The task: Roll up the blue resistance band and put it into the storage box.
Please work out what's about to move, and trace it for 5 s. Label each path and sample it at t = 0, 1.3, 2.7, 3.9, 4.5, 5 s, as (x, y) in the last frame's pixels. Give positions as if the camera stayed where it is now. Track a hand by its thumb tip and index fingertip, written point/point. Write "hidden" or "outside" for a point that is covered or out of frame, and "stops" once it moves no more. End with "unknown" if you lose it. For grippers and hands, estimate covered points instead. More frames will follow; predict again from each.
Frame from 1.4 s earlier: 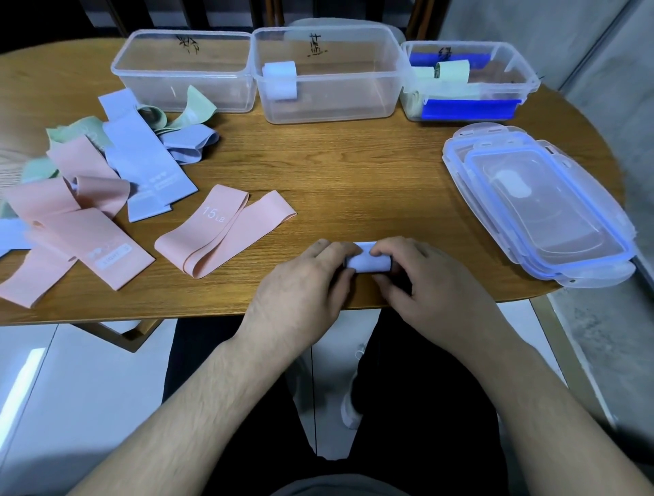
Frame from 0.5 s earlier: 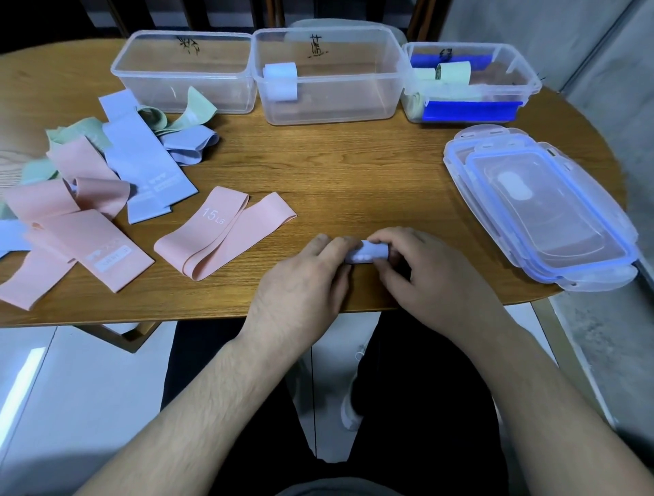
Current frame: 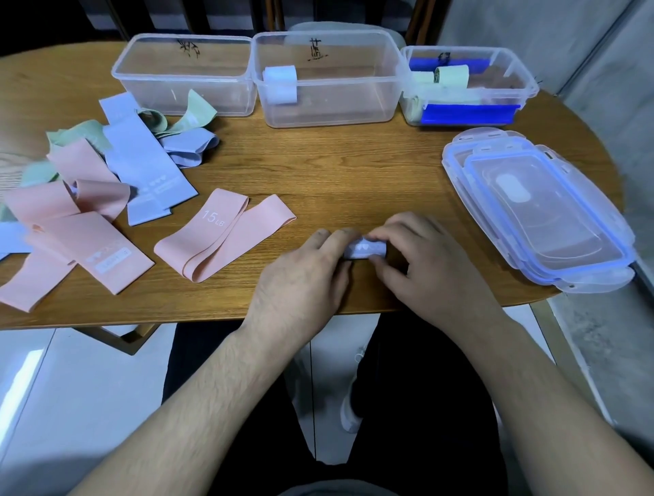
blue resistance band, tightly rolled: (365, 248) (339, 228) (285, 20) (286, 78) stops
left hand: (350, 262)/(356, 232) (338, 218)/(345, 210) (289, 43)/(284, 35) (285, 70)/(288, 78) unknown
right hand: (376, 257)/(372, 239) (329, 252)/(355, 230) (272, 57)/(273, 2) (302, 107)/(294, 88) unknown

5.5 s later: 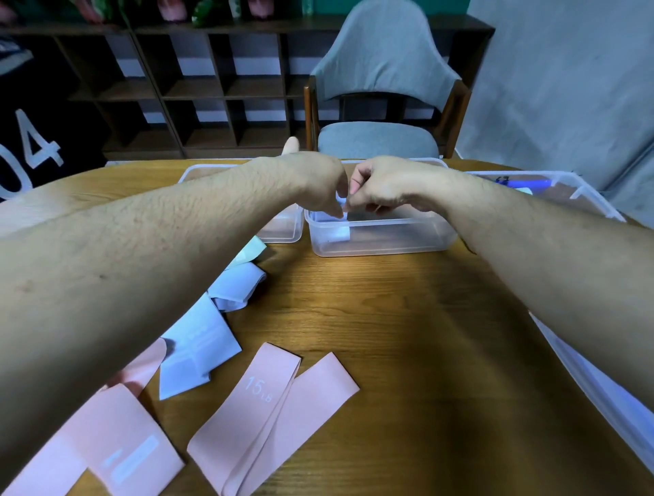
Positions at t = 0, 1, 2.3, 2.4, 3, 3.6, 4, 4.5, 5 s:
blue 20 LB resistance band: (201, 310) (201, 310) (172, 309) (194, 308) (413, 356) (457, 368) (463, 369) (453, 372) (486, 410)
left hand: (348, 210)/(342, 193) (288, 396)/(284, 368) (224, 370)/(213, 383) (225, 364)/(212, 379) (342, 300)/(374, 309) (406, 328)/(387, 274) (441, 305)/(437, 260) (437, 295)/(430, 268) (498, 477)/(480, 426)
right hand: (350, 212)/(352, 200) (289, 396)/(292, 372) (194, 303)/(199, 299) (213, 290)/(218, 289) (410, 326)/(423, 335) (482, 371)/(469, 337) (479, 358)/(474, 367) (462, 362)/(460, 361) (510, 432)/(494, 409)

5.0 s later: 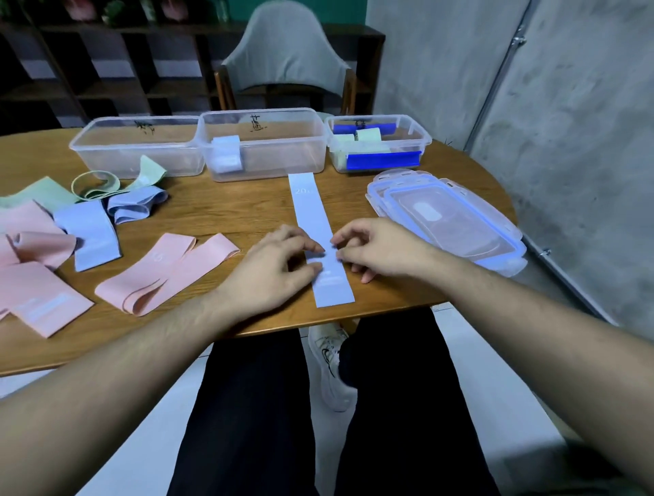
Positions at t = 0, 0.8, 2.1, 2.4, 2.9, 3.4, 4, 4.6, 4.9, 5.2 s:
blue 20 LB resistance band: (320, 238) (307, 242) (303, 227) (301, 223) (304, 220) (304, 217) (304, 218) (305, 219) (305, 221) (303, 224)
left hand: (321, 267)/(322, 256) (315, 301)/(321, 289) (314, 299)/(317, 292) (312, 296)/(315, 288) (317, 298)/(319, 291) (315, 290)/(322, 288) (313, 281)/(319, 277) (315, 284)/(316, 276) (312, 283)/(317, 277) (315, 290)/(317, 272)
right hand: (338, 253)/(331, 244) (339, 294)/(333, 287) (335, 295)/(329, 284) (332, 293)/(327, 293) (332, 295)/(331, 296) (334, 290)/(327, 287) (331, 281)/(327, 281) (331, 287)/(328, 276) (330, 284)/(328, 282) (331, 280)/(328, 277)

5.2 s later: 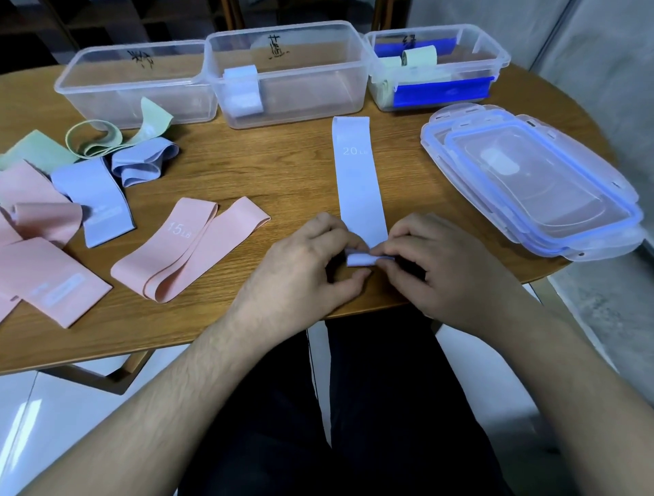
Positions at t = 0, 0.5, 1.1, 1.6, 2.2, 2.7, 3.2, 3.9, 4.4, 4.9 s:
blue 20 LB resistance band: (360, 194) (357, 190) (357, 187) (353, 209) (352, 210) (352, 206) (352, 203) (350, 225) (349, 223) (350, 219)
left hand: (365, 270)/(366, 248) (356, 250)/(361, 238) (350, 251)/(359, 234) (354, 274)/(364, 257) (354, 269)/(358, 250) (354, 268)/(355, 250) (355, 258)/(358, 240) (364, 279)/(363, 264) (362, 275)/(357, 248) (357, 266)/(356, 250)
right hand: (384, 257)/(378, 252) (385, 255)/(376, 246) (381, 248)/(371, 235) (388, 272)/(375, 260) (388, 277)/(379, 256) (382, 272)/(377, 248) (380, 259)/(372, 245) (385, 281)/(374, 267) (381, 281)/(373, 264) (380, 275)/(369, 256)

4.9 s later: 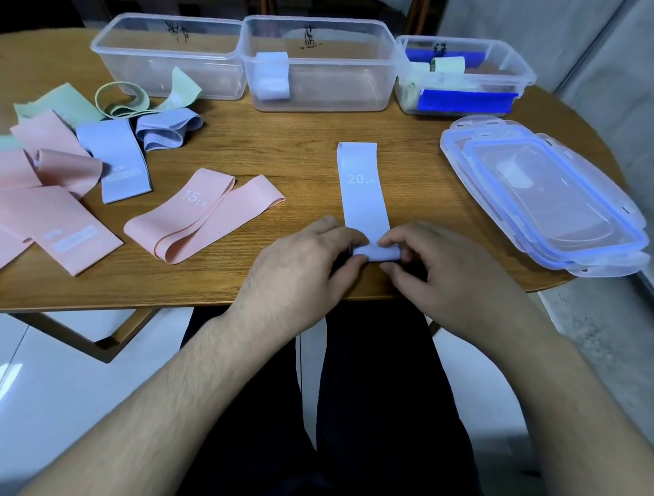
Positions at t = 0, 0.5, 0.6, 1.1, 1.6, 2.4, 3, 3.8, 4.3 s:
left hand: (366, 252)/(366, 238) (361, 247)/(364, 233) (361, 244)/(364, 228) (359, 242)/(363, 217) (366, 255)/(363, 240) (359, 260)/(362, 241) (351, 249)/(360, 230) (353, 235)/(358, 217) (358, 236)/(359, 214)
right hand: (387, 265)/(378, 246) (387, 257)/(377, 236) (386, 256)/(379, 238) (381, 249)/(375, 223) (378, 261)/(373, 245) (381, 267)/(375, 249) (382, 256)/(375, 235) (376, 249)/(369, 223) (373, 233)/(365, 221)

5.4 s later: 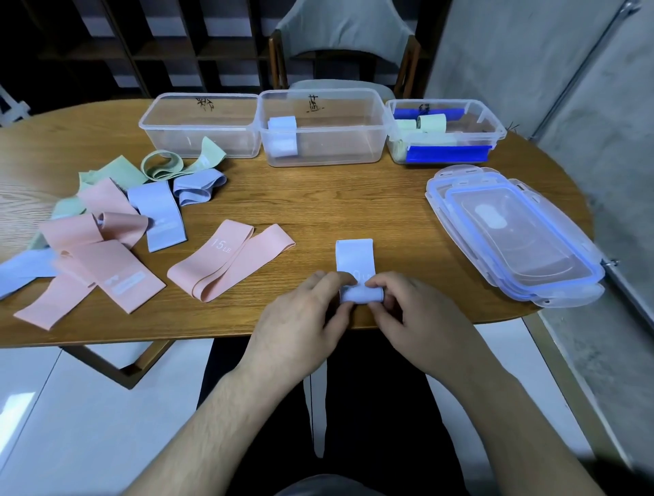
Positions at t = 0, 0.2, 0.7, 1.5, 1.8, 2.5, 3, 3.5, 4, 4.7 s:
blue 20 LB resistance band: (358, 277) (357, 276) (357, 270) (357, 263) (357, 262) (360, 289) (362, 286) (362, 282) (361, 275) (357, 261)
left hand: (352, 304)/(353, 280) (346, 301)/(352, 280) (346, 293)/(352, 274) (345, 278)/(349, 261) (349, 275)/(348, 255) (352, 302)/(353, 279) (349, 292)/(351, 279) (351, 285)/(357, 269) (347, 277)/(354, 258) (343, 270)/(353, 242)
right hand: (371, 301)/(364, 284) (370, 303)/(361, 277) (371, 289)/(361, 268) (368, 282)/(360, 259) (368, 276)/(361, 261) (371, 306)/(363, 277) (369, 301)/(368, 286) (369, 295)/(367, 279) (370, 288)/(359, 266) (364, 278)/(355, 245)

